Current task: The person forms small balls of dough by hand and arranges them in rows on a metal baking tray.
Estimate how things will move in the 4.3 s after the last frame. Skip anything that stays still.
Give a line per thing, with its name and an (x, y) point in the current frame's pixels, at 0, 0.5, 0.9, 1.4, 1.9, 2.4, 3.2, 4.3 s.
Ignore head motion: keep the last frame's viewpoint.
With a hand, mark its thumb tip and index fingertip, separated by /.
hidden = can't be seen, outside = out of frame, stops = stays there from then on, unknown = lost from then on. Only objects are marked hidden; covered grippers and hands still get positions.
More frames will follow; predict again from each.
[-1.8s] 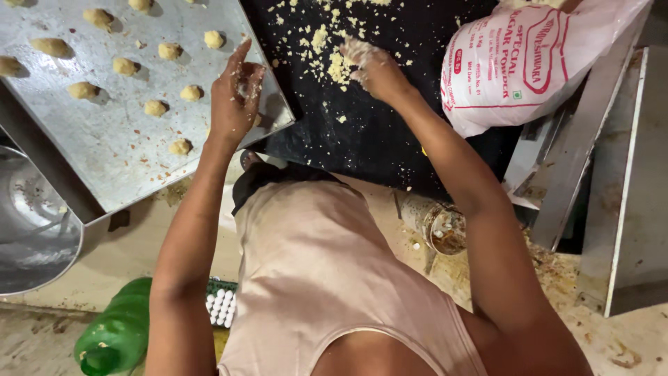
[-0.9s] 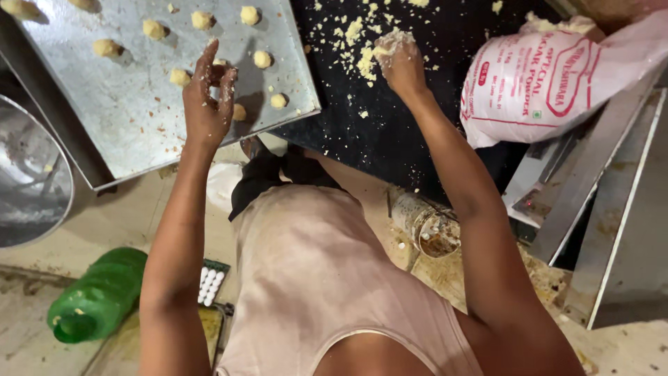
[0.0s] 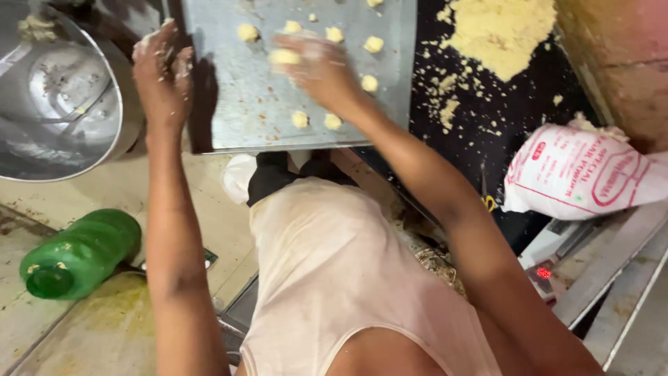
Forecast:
small yellow dough ball: (284, 57) (253, 48) (229, 40) (197, 31) stops
left hand: (182, 53)/(171, 26) (187, 42)/(186, 16) (225, 45)/(234, 31) (368, 74)/(376, 57) (422, 99)/(433, 86) (438, 124)/(443, 114) (426, 113)/(438, 91) (423, 128)/(436, 106)
right hand: (293, 72)/(286, 48) (240, 41)/(231, 23) (311, 51)/(305, 41) (466, 55)/(502, 46) (482, 47)/(484, 40) (455, 102)/(452, 82) (437, 129)/(434, 121) (456, 132)/(448, 121)

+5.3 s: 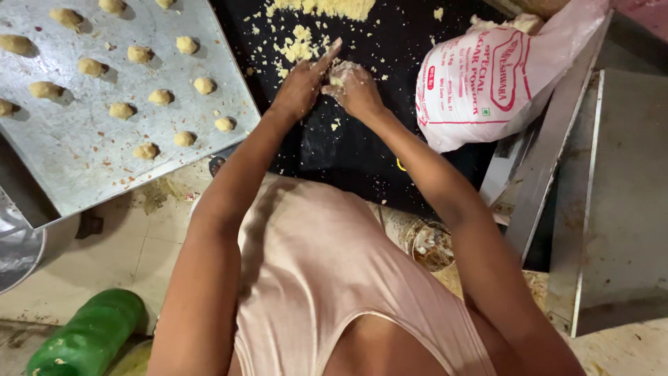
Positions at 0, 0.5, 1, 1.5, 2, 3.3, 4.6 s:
small yellow dough ball: (338, 76) (333, 79) (329, 83) (322, 77) (322, 81) (270, 95) (68, 107)
left hand: (318, 84)/(338, 43) (296, 62)/(290, 14) (258, 68)/(220, 29) (188, 75)/(138, 48) (160, 84)/(108, 51) (136, 118)/(111, 94) (88, 122)/(67, 102)
right hand: (329, 88)/(330, 81) (320, 98)/(331, 62) (333, 84)/(324, 78) (318, 92)/(320, 61) (331, 93)/(329, 72) (287, 93)/(279, 77) (274, 38)/(293, 28)

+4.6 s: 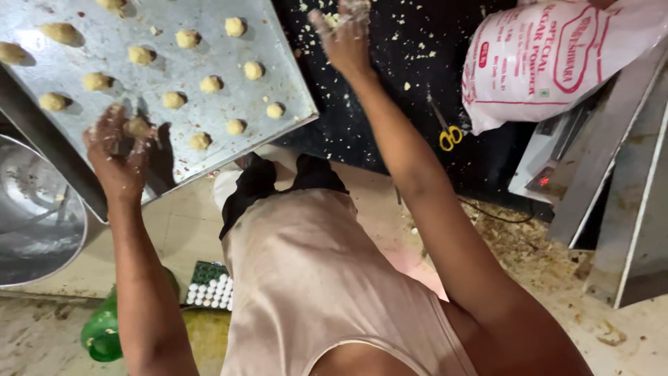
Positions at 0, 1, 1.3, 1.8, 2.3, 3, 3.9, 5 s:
small yellow dough ball: (137, 127) (157, 168) stops
small yellow dough ball: hidden (352, 47) (338, 41) (355, 61) (355, 58) (336, 62) (332, 63) (367, 64)
left hand: (148, 135)/(126, 117) (314, 83)/(315, 57) (324, 69)/(332, 27) (314, 69)/(308, 36) (315, 79)/(309, 44) (321, 77)/(332, 50) (314, 68)/(322, 29) (332, 63)/(308, 27)
right hand: (322, 18)/(341, 4) (346, 52)/(356, 25) (351, 61)/(341, 49) (361, 70)/(353, 52) (366, 62)/(355, 41) (342, 86)/(338, 75) (327, 71)/(323, 61) (354, 76)/(350, 68)

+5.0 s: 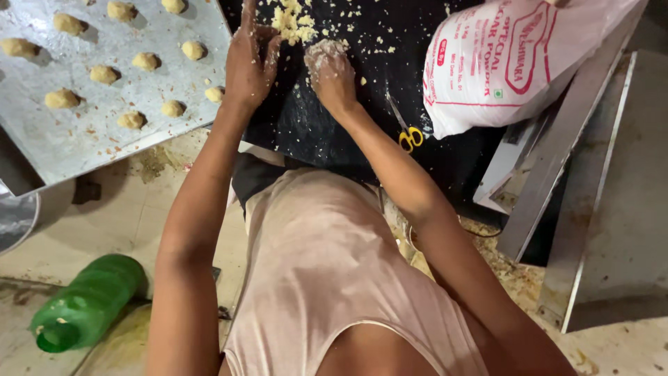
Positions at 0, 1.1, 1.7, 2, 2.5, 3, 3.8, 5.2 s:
small yellow dough ball: (325, 52) (316, 55) (24, 109) (26, 101) (9, 108) stops
left hand: (277, 39)/outside (188, 61)/(165, 19) outside outside outside (88, 75)/(69, 55) (283, 57)/(287, 34) (303, 58)/(303, 37)
right hand: (311, 63)/(309, 55) (309, 64)/(306, 51) (32, 115)/outside (63, 110)/(17, 79) (23, 90)/(6, 75) (312, 36)/(342, 5) outside (344, 26)/(327, 18)

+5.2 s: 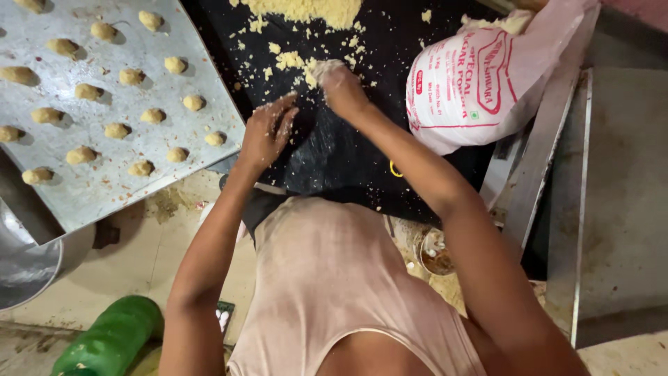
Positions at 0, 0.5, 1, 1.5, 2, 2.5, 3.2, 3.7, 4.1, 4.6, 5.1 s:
crumbly yellow dough lump: (316, 72) (317, 79) (312, 103) (279, 91) (277, 85) (300, 92) (299, 94) (296, 96) (294, 104) (290, 103) (298, 117)
left hand: (294, 115)/(293, 97) (300, 90)/(310, 42) (288, 82)/(295, 41) (269, 89)/(255, 67) (262, 78)/(252, 64) (253, 95)/(260, 81) (267, 91)/(260, 68) (270, 96)/(258, 58) (259, 102)/(219, 81) (268, 107)/(232, 75) (280, 98)/(281, 54)
right hand: (329, 76)/(314, 71) (318, 92)/(313, 80) (325, 111)/(315, 94) (298, 107)/(283, 91) (276, 96)/(269, 81) (290, 96)/(301, 90) (300, 102)/(293, 98) (290, 112)/(289, 93) (294, 115)/(294, 93) (286, 108)/(292, 94) (290, 125)/(291, 103)

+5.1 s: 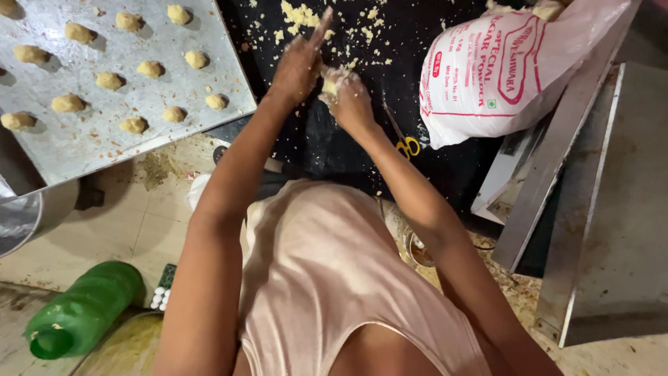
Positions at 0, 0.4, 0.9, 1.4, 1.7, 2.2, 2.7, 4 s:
crumbly yellow dough lump: (331, 84) (337, 83) (341, 73) (355, 71) (351, 70) (343, 69) (353, 78) (358, 73)
left hand: (315, 60)/(326, 11) (308, 52)/(314, 22) (297, 46)/(281, 4) (298, 49)/(286, 4) (306, 53)/(298, 12) (330, 63)/(344, 14) (334, 49)/(350, 9) (327, 59)/(349, 38)
right hand: (321, 90)/(326, 67) (346, 91)/(336, 80) (361, 85)/(341, 66) (353, 80)/(344, 69) (341, 75)/(340, 54) (341, 81)/(338, 75) (353, 88)/(348, 78) (356, 77)/(350, 69)

